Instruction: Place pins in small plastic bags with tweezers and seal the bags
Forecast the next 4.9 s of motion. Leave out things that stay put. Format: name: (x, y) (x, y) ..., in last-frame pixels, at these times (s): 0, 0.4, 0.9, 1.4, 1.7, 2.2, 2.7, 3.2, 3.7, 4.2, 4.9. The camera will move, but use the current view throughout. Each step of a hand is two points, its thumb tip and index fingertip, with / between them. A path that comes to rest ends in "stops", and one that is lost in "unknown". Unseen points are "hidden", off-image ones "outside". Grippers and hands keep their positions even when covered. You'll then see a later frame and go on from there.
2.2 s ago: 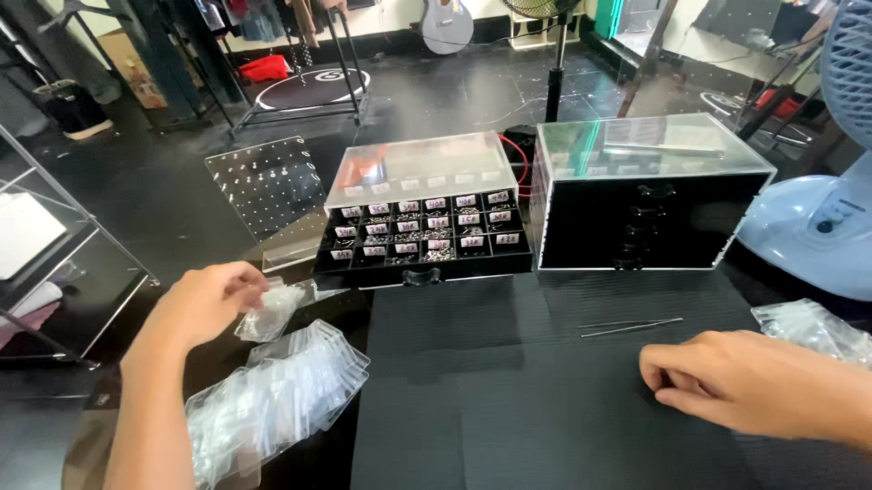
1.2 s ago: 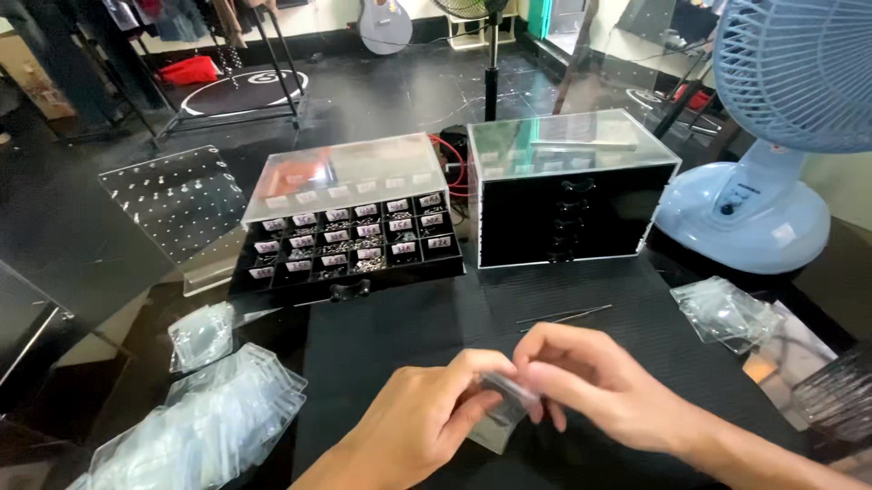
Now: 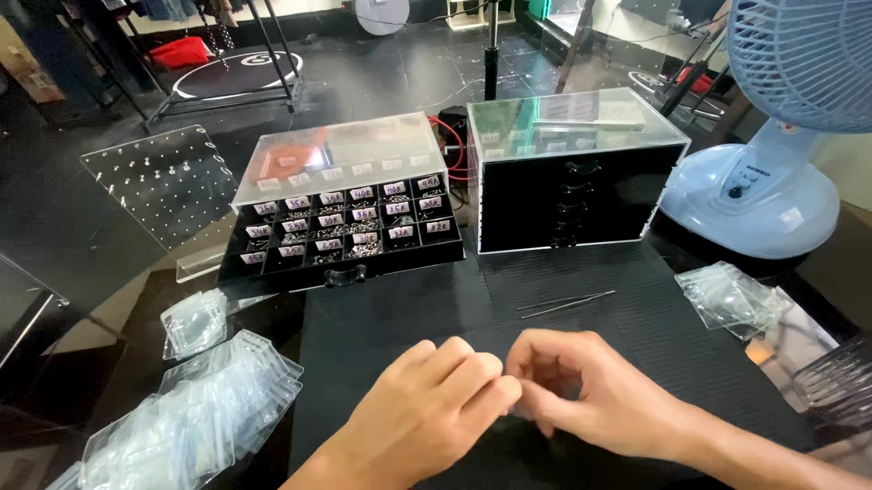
metal tweezers: (567, 302) (567, 302) (567, 302) (567, 302) (567, 302) (567, 302) (567, 302) (567, 302) (555, 307) (546, 337) (407, 215)
small clear zip bag: (510, 407) (490, 395) (494, 422) (502, 398) (503, 406) (490, 412) (496, 389) (490, 388) (454, 359) (456, 367) (440, 354)
left hand: (504, 382)/(497, 389) (514, 394)/(502, 375) (511, 473)/(505, 393) (515, 413)/(512, 357) (492, 376)/(501, 389) (532, 442)/(511, 385) (508, 404)/(507, 359) (517, 396)/(501, 356) (477, 367)/(467, 330) (479, 370)/(469, 335) (460, 368)/(451, 325)
right hand: (515, 385)/(522, 398) (511, 391)/(508, 395) (521, 377)/(517, 374) (512, 376)/(514, 399) (513, 386)/(520, 411) (511, 390)/(513, 401) (514, 384)/(521, 389) (512, 382)/(526, 380) (568, 315)/(564, 303) (565, 342)/(557, 337) (432, 215)/(431, 215)

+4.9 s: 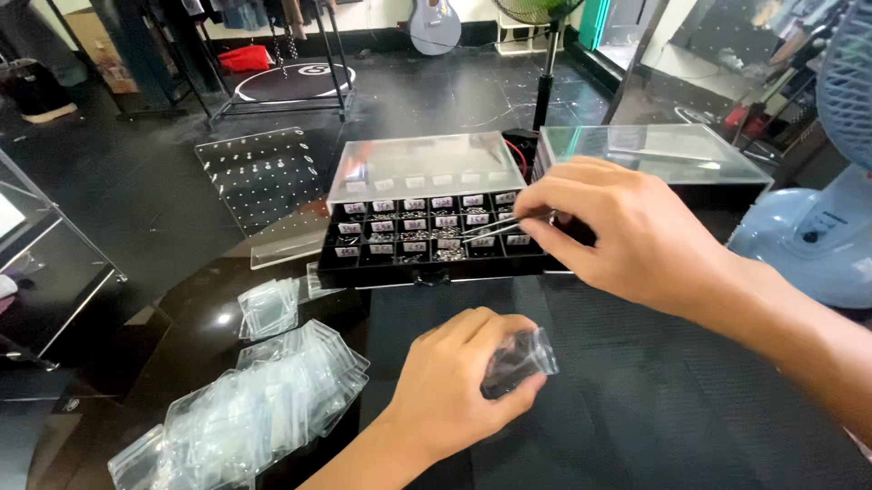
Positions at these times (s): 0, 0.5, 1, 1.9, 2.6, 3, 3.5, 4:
metal tweezers: (507, 225) (467, 239) (482, 232) (485, 229) (608, 316) (633, 346) (649, 344) (649, 344)
small clear zip bag: (519, 361) (523, 366) (520, 364) (518, 356) (519, 344) (535, 387) (588, 411) (585, 397)
left hand: (539, 376)/(532, 334) (540, 384)/(531, 338) (539, 381)/(531, 335) (531, 376)/(521, 332) (540, 363)/(513, 331) (564, 393)/(514, 375) (565, 387)/(562, 392) (565, 379)/(560, 388)
right hand: (530, 227)/(528, 227) (490, 225)/(499, 229) (503, 223)/(511, 228) (509, 220)/(517, 228) (616, 321)/(611, 319) (595, 356)/(583, 345) (584, 381)/(585, 390) (590, 371)/(592, 383)

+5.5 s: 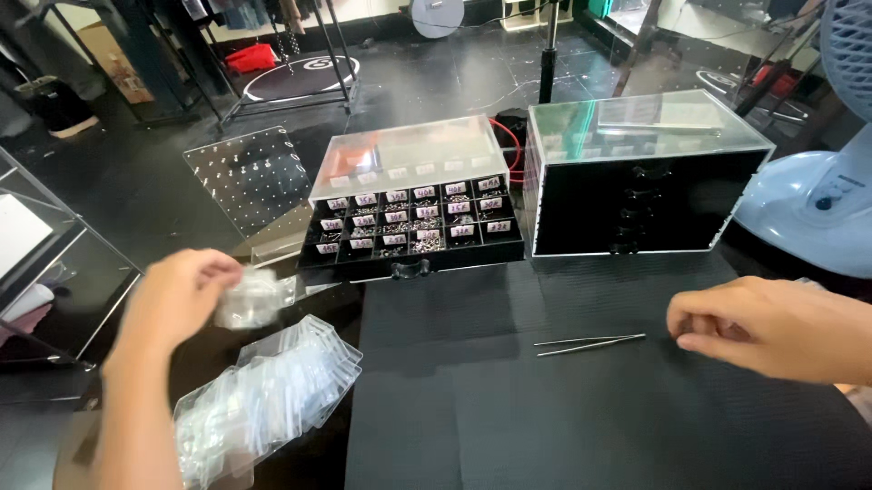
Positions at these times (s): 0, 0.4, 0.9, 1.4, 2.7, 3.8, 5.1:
metal tweezers: (590, 343) (590, 343) (590, 343) (590, 343) (589, 336) (435, 212) (446, 214)
small clear zip bag: (251, 293) (258, 279) (551, 418) (561, 414) (539, 370) (514, 364) (509, 355)
left hand: (234, 276)/(241, 276) (258, 265)/(278, 259) (575, 410)/(560, 380) (560, 393)/(564, 396) (559, 385)/(556, 345) (541, 382)/(532, 340) (535, 375)/(524, 326)
right hand: (689, 343)/(691, 352) (658, 369)/(667, 381) (566, 392)/(573, 419) (569, 405)/(587, 429) (599, 344)/(590, 326) (476, 166)/(468, 195) (484, 163)/(480, 198)

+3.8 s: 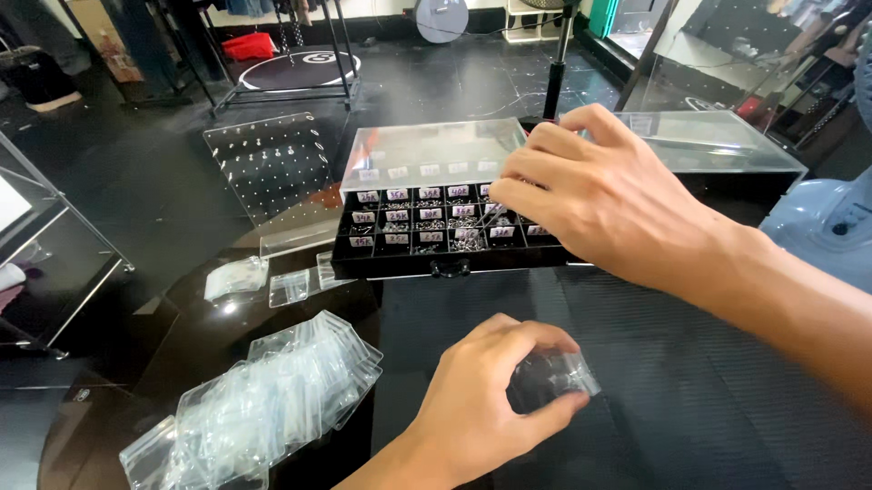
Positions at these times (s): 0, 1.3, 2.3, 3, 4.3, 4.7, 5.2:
metal tweezers: (493, 216) (495, 219) (545, 210) (618, 302) (632, 351) stops
small clear zip bag: (553, 378) (546, 368) (529, 344) (549, 346) (647, 365) (832, 330) hidden
left hand: (583, 398)/(573, 354) (574, 390)/(562, 339) (561, 359)/(524, 313) (575, 371)/(537, 306) (590, 409)/(594, 416) (572, 404)/(574, 420) (243, 229)/(298, 287)
right hand: (528, 172)/(517, 201) (534, 170)/(526, 205) (578, 185)/(575, 197) (657, 290)/(644, 292) (667, 338)/(669, 342) (821, 299)/(824, 315) (733, 362)/(748, 370)

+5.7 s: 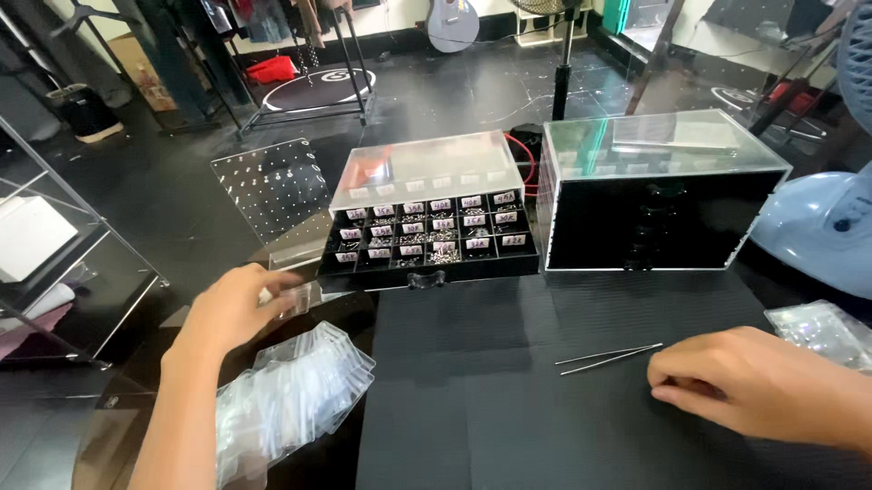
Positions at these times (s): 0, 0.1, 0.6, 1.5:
small clear zip bag: (289, 302) (283, 302) (251, 286) (571, 410)
left hand: (294, 296)/(297, 282) (293, 302)/(297, 293) (257, 275)/(258, 273) (559, 388)/(578, 333)
right hand: (661, 394)/(681, 405) (662, 392)/(682, 405) (661, 392)/(680, 404) (589, 404)/(590, 402)

